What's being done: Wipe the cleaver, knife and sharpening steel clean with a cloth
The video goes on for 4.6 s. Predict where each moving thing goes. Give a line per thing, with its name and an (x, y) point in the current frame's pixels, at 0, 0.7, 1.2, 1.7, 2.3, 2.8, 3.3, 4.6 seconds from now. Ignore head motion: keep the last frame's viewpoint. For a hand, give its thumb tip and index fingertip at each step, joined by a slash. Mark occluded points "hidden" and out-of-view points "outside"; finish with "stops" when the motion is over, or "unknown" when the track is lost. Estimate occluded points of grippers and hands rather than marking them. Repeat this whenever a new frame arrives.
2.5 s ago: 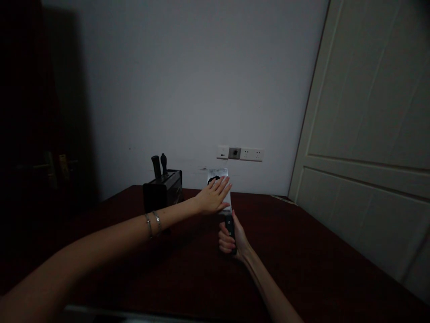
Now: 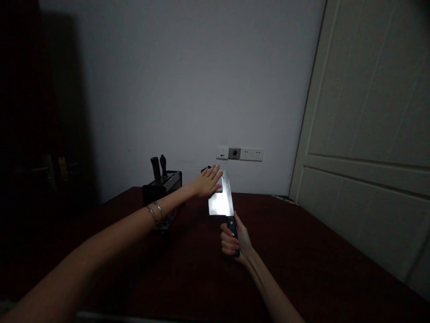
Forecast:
white cloth with black edge: (211, 177) (209, 179) (209, 176) (212, 191) (216, 198) (212, 175) (222, 185) (221, 197)
left hand: (221, 186)/(222, 173) (219, 194)/(223, 178) (218, 186)/(221, 171) (220, 206)/(226, 188) (223, 219)/(231, 197) (222, 185)/(223, 170) (233, 193)/(232, 176) (231, 216)/(232, 191)

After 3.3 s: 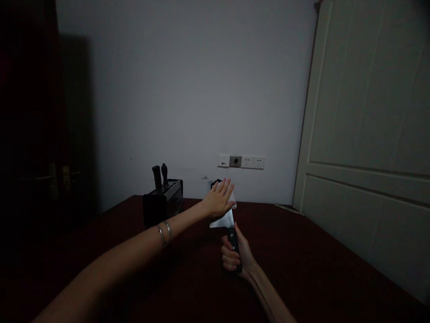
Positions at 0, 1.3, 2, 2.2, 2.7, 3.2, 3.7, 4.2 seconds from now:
white cloth with black edge: (224, 194) (222, 207) (221, 207) (220, 201) (218, 188) (207, 186) (213, 201) hidden
left hand: (234, 202)/(233, 185) (233, 227)/(234, 201) (234, 230)/(235, 202) (231, 217)/(230, 192) (229, 199)/(226, 178) (220, 192)/(216, 175) (225, 216)/(224, 194) unknown

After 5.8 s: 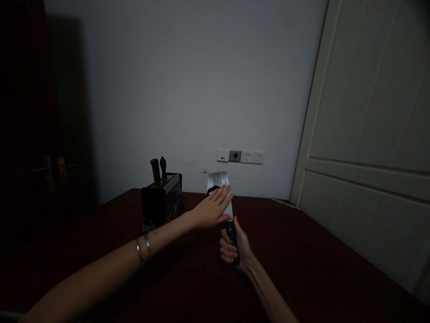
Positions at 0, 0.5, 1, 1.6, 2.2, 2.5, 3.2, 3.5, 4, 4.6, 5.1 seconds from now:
steel cleaver with black handle: (226, 214) (225, 216) (226, 215) (227, 212) (233, 206) (232, 202) (231, 205) (231, 205) (231, 205) (230, 202) (230, 199)
white cloth with black edge: (222, 201) (220, 201) (221, 202) (225, 200) (205, 183) (221, 192) (221, 202) (220, 202) (220, 202) (221, 200) (223, 199)
left hand: (232, 218)/(234, 195) (230, 221)/(233, 197) (232, 221)/(233, 196) (236, 215)/(239, 198) (205, 178)/(204, 167) (229, 198)/(232, 183) (229, 219)/(234, 197) (226, 219)/(234, 199) (227, 220)/(233, 200) (227, 217)/(234, 198) (228, 217)/(239, 202)
right hand: (234, 217)/(231, 242) (233, 219)/(230, 244) (234, 218)/(230, 244) (237, 216)/(230, 237) (227, 218)/(228, 229) (221, 224)/(224, 230) (220, 224)/(223, 231) (220, 225)/(222, 230) (220, 225)/(222, 231) (223, 225)/(223, 222) (225, 225)/(224, 222)

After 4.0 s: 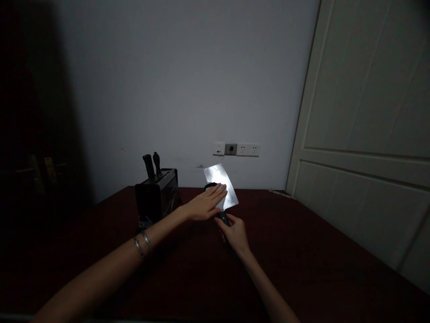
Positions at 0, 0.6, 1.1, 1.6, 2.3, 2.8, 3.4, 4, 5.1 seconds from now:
steel cleaver with black handle: (226, 197) (225, 195) (225, 192) (224, 192) (225, 191) (224, 191) (229, 188) (230, 189) (233, 187)
white cloth with black edge: (215, 196) (216, 194) (218, 193) (217, 193) (218, 192) (217, 194) (221, 191) (222, 194) (222, 190)
left hand: (222, 213)/(229, 193) (222, 209)/(229, 190) (224, 210)/(234, 194) (221, 210)/(231, 197) (217, 212)/(234, 198) (220, 211)/(232, 200) (226, 211)/(239, 203) (225, 220)/(242, 203) (227, 216)/(243, 203)
right hand: (216, 218)/(218, 224) (219, 218)/(219, 215) (220, 218)/(220, 214) (220, 219)/(220, 216) (221, 219)/(221, 216) (221, 220)/(221, 217) (222, 221)/(223, 224) (224, 222)/(224, 221) (223, 221)/(224, 225)

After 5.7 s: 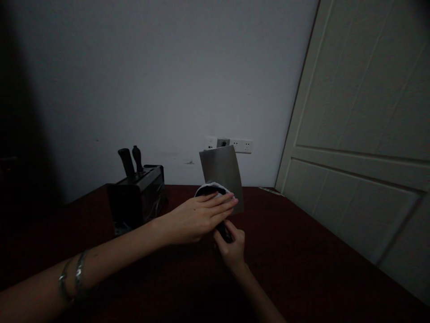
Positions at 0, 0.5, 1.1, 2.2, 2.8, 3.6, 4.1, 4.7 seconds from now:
steel cleaver with black handle: (224, 190) (225, 190) (226, 190) (235, 194) (223, 198) (212, 199) (210, 209) (208, 208)
white cloth with black edge: (212, 196) (214, 194) (214, 193) (191, 232) (192, 229) (186, 230) stops
left hand: (211, 224)/(237, 211) (220, 220)/(238, 210) (220, 218)/(236, 209) (194, 235)/(206, 227) (188, 227)/(200, 214) (191, 209)/(208, 193) (204, 211)/(219, 199) (204, 214)/(219, 201)
right hand: (215, 231)/(215, 232) (215, 230)/(217, 233) (217, 227)/(217, 230) (220, 217)/(223, 228) (213, 217)/(215, 229) (212, 196)/(203, 203) (209, 200)/(199, 213) (214, 195)/(195, 219)

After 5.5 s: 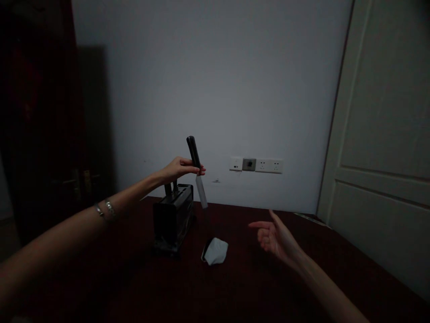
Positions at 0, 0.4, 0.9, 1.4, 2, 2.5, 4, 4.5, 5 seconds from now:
steel cleaver with black handle: (200, 181) (182, 172) (175, 166) (173, 165) (175, 166) (177, 170) (176, 176) (177, 182) (178, 186)
left hand: (199, 171)/(204, 168) (182, 159)/(189, 159) (177, 149)/(182, 150) (176, 151)/(181, 151) (178, 153)/(184, 153) (180, 158)/(186, 158) (167, 165)/(181, 158) (159, 152)/(168, 145) (159, 154)/(168, 148)
right hand: (265, 212)/(250, 227) (252, 224)/(242, 236) (233, 195)/(230, 199) (216, 179)/(212, 184) (216, 185)/(211, 191) (216, 184)/(212, 190) (174, 156)/(180, 160) (174, 173)/(181, 175) (175, 180)/(181, 182)

